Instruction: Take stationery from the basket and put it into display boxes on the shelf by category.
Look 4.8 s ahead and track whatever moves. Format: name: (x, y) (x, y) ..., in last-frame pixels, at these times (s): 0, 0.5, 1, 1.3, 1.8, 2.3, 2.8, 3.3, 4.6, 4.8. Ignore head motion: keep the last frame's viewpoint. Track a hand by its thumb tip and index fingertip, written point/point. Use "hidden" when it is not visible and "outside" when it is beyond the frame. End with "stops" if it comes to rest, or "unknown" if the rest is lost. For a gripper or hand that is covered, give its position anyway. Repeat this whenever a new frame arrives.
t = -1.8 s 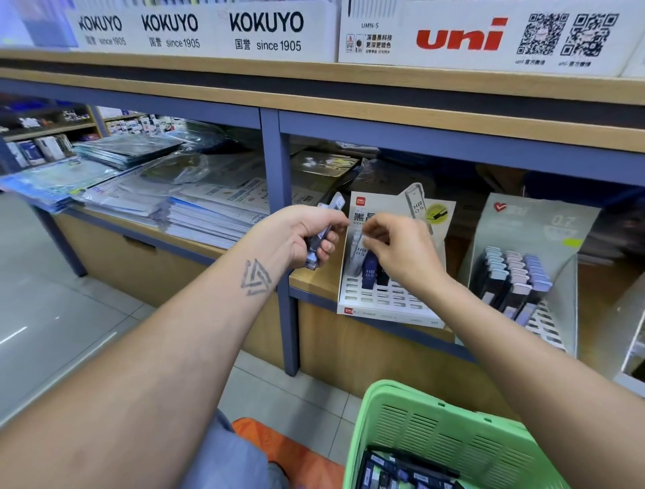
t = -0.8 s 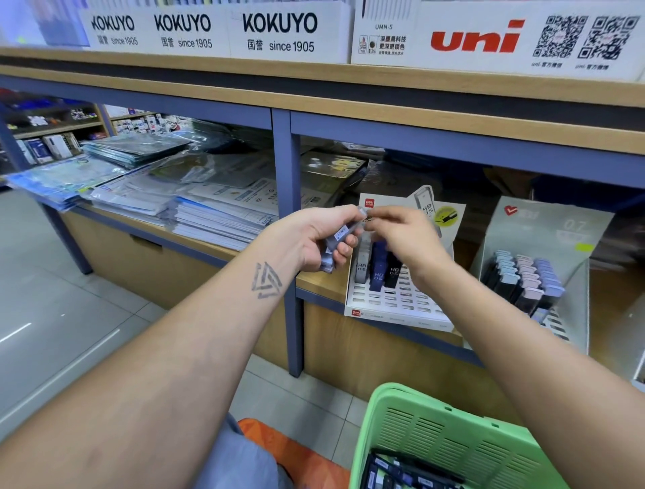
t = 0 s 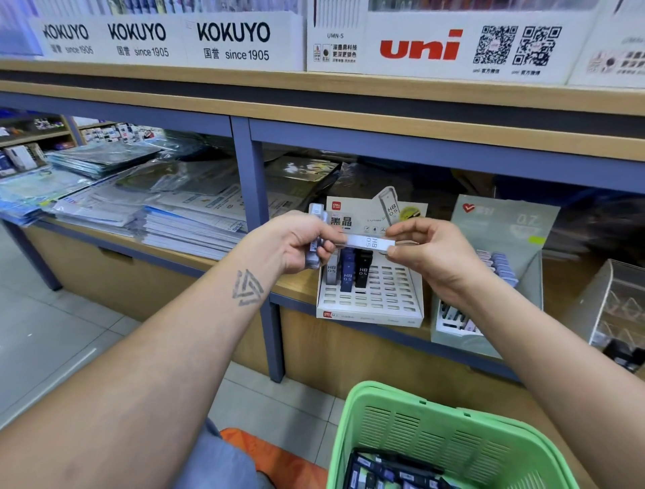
bunch of grey lead cases: (314, 237) (307, 247) (303, 250) (301, 251) (310, 254) (301, 264) hidden hidden hidden hidden
grey HB lead case: (365, 243) (358, 240) (328, 270) (327, 275) (327, 278) hidden hidden hidden hidden hidden
grey HB lead case: hidden hidden hidden hidden (318, 254) (326, 261) (330, 275) (331, 279) hidden hidden
grey HB lead case: hidden hidden hidden hidden hidden hidden (300, 260) (296, 257) (329, 273) (330, 282)
left hand: (342, 246)/(345, 238) (326, 236)/(325, 241) (303, 240)/(315, 244) (303, 247)/(316, 251) (314, 248)/(329, 253) (316, 256)/(326, 265) (307, 257)/(310, 259) (306, 254)/(309, 259) (315, 291)/(311, 283) (304, 286)/(304, 287)
right hand: (389, 258)/(388, 239) (379, 235)/(381, 223) (333, 258)/(327, 253) (338, 256)/(328, 256) (338, 239)/(331, 226) (346, 236)/(343, 233) (334, 261)/(335, 258) (338, 261)/(327, 258) (342, 257)/(341, 248) (338, 265)/(333, 257)

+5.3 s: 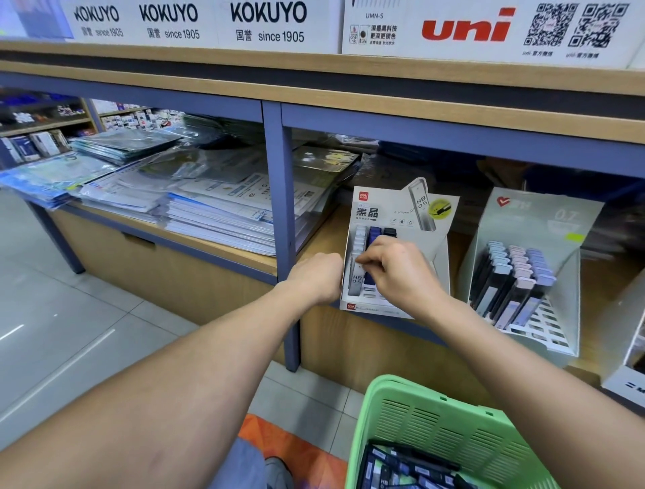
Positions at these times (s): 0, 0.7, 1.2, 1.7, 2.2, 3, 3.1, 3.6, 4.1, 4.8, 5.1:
bunch of assorted lead cases: hidden hidden hidden hidden outside outside outside outside outside outside (425, 482)
left hand: (341, 286)/(336, 283) (396, 399)/(396, 398) outside/(425, 464) outside/(434, 465) outside outside outside outside outside outside outside/(436, 487)
right hand: (367, 262)/(356, 258) (464, 441)/(445, 438) outside/(488, 487) outside/(482, 488) outside outside outside/(465, 487) outside/(445, 458) (447, 444)/(434, 468) (451, 435)/(440, 443) (453, 474)/(448, 473)

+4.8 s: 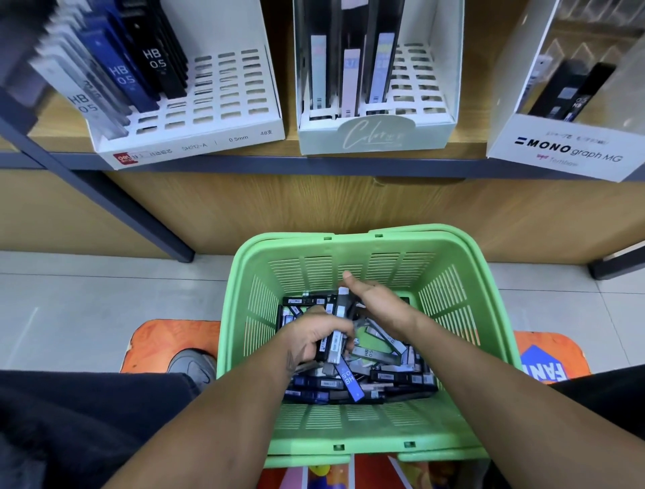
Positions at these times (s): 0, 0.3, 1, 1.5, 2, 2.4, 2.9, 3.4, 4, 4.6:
bunch of assorted lead cases: (336, 327) (327, 317) (318, 308) (331, 309) (332, 307) (335, 295) (389, 204) (477, 92) (534, 56) (485, 74)
blue HB lead case: (348, 378) (353, 356) (356, 340) (362, 308) (346, 312) (354, 307) (429, 221) (516, 93) (581, 57) (523, 78)
small pale blue lead case: hidden hidden hidden hidden hidden (357, 290) (459, 198) outside outside (644, 92)
left hand: (363, 338)/(346, 326) (355, 327)/(343, 315) (340, 322)/(333, 313) (369, 315)/(346, 302) (363, 312)/(328, 292) (370, 301)/(347, 278) (438, 237)/(440, 203) (547, 108)/(508, 90) (596, 74)/(567, 70) (552, 94)/(503, 78)
right hand: (344, 268)/(342, 276) (354, 300)/(354, 299) (375, 343)/(364, 336) (363, 311)/(367, 303) (351, 300)/(354, 299) (368, 279)/(362, 278) (490, 186)/(469, 171) outside outside outside

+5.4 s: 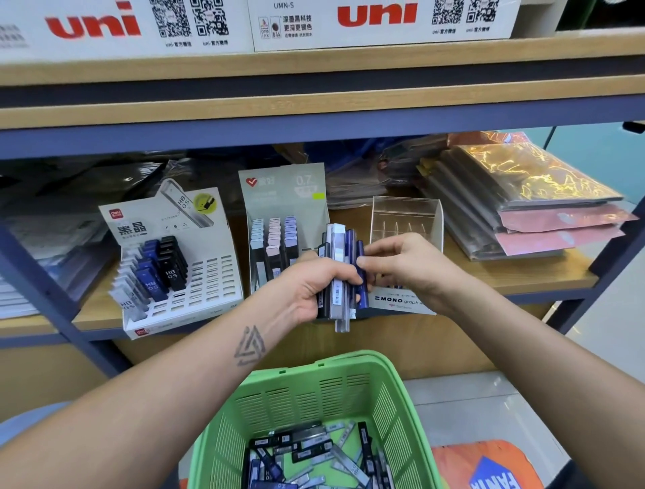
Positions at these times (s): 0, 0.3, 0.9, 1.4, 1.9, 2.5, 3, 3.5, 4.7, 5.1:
bunch of assorted lead cases: (340, 276) (317, 273) (217, 243) (144, 245) (59, 260) (57, 265) (86, 268) (147, 274) (179, 263) (188, 265)
blue HB lead case: (361, 274) (354, 261) (271, 247) (225, 231) (155, 276) (141, 288) hidden hidden hidden hidden
long lead case with light blue cap: hidden hidden hidden hidden hidden hidden (86, 264) (178, 267) (234, 238) (252, 265)
left hand: (356, 288)/(361, 271) (339, 285)/(343, 271) (243, 247)/(240, 242) (165, 248)/(160, 238) (90, 262)/(94, 253) (89, 266)/(87, 261) (118, 271)/(122, 263) (169, 281)/(189, 272) (203, 263)/(202, 264) (214, 270)/(214, 271)
right hand: (359, 263)/(359, 259) (354, 249)/(343, 246) (285, 258)/(272, 242) (244, 225)/(238, 218) (161, 256)/(155, 249) (142, 273)/(136, 272) (149, 249)/(140, 241) (185, 254)/(177, 257) (254, 221)/(250, 209) (253, 241)/(253, 233)

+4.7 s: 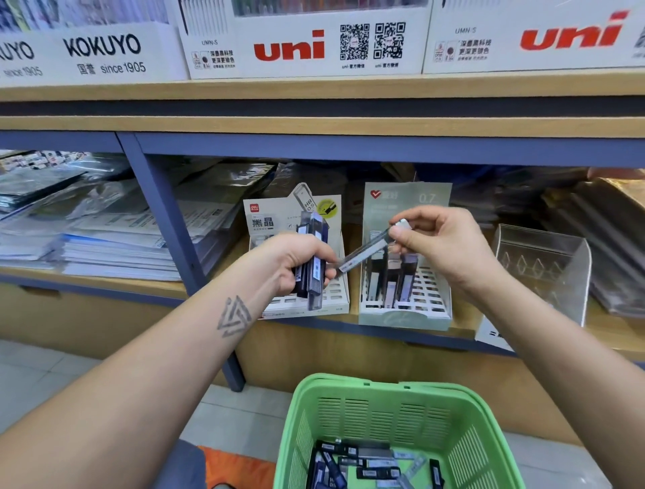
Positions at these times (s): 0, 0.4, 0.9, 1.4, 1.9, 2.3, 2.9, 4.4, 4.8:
bunch of assorted lead cases: (312, 262) (320, 265) (325, 272) (330, 272) (335, 272) (336, 275) (364, 273) (222, 249) (223, 252)
long lead case with light blue cap: (371, 248) (379, 276) (378, 284) (378, 282) (374, 282) (375, 282) hidden hidden (367, 278)
blue HB lead case: hidden hidden hidden hidden (352, 255) (352, 257) (390, 268) (292, 257) (271, 282)
long lead case with lavender cap: hidden hidden hidden hidden hidden hidden (365, 266) (228, 246) (227, 246)
left hand: (333, 266)/(332, 266) (341, 274)/(342, 275) (346, 279)/(345, 278) (351, 280)/(348, 275) (360, 282)/(354, 275) (363, 285)/(355, 277) (390, 279)/(397, 276) (255, 251)/(249, 246) (256, 245)/(250, 244)
right hand: (394, 234)/(391, 223) (385, 253)/(385, 246) (379, 264)/(380, 257) (390, 255)/(376, 249) (384, 257)/(373, 252) (387, 256)/(374, 248) (398, 242)/(394, 232) (309, 248)/(309, 238) (277, 267)/(276, 260)

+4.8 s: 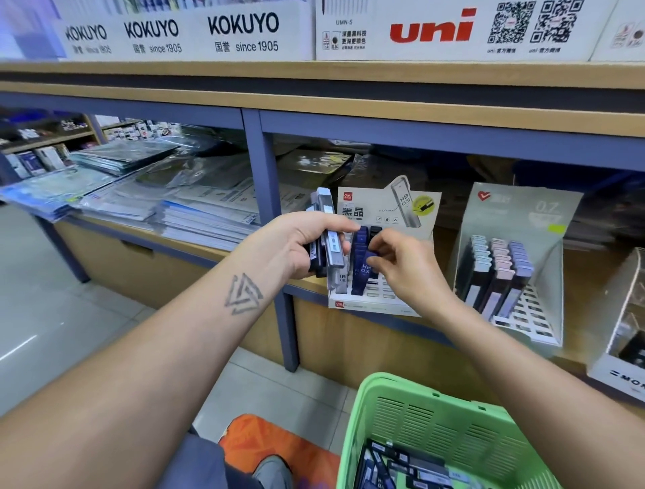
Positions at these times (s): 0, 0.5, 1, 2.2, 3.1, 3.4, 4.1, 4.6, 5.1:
bunch of assorted lead cases: (326, 237) (329, 239) (378, 250) (475, 264) (483, 241) (481, 247) (477, 251) (495, 271) (494, 291)
blue HB lead case: (362, 274) (358, 277) hidden hidden hidden hidden hidden (384, 274) (384, 274)
long lead case with lavender cap: (331, 232) (334, 236) (390, 246) (537, 269) (554, 288) (546, 291) (534, 303) (551, 306) (551, 306)
grey HB lead case: hidden hidden hidden hidden hidden hidden hidden (509, 245) (538, 259)
left hand: (359, 234)/(353, 233) (362, 238)/(352, 233) (416, 247)/(407, 243) (520, 277)/(509, 257) (522, 250)/(525, 249) (521, 254)/(526, 254) (518, 257)/(520, 256) (553, 287)/(539, 276) (564, 294)/(541, 289)
right hand: (370, 260)/(370, 253) (366, 264)/(357, 258) (391, 279)/(408, 262) (534, 238)/(518, 210) (563, 257)/(561, 250) (561, 259)/(551, 250) (535, 281)/(529, 276) (551, 246)/(543, 242) (553, 240)/(549, 236)

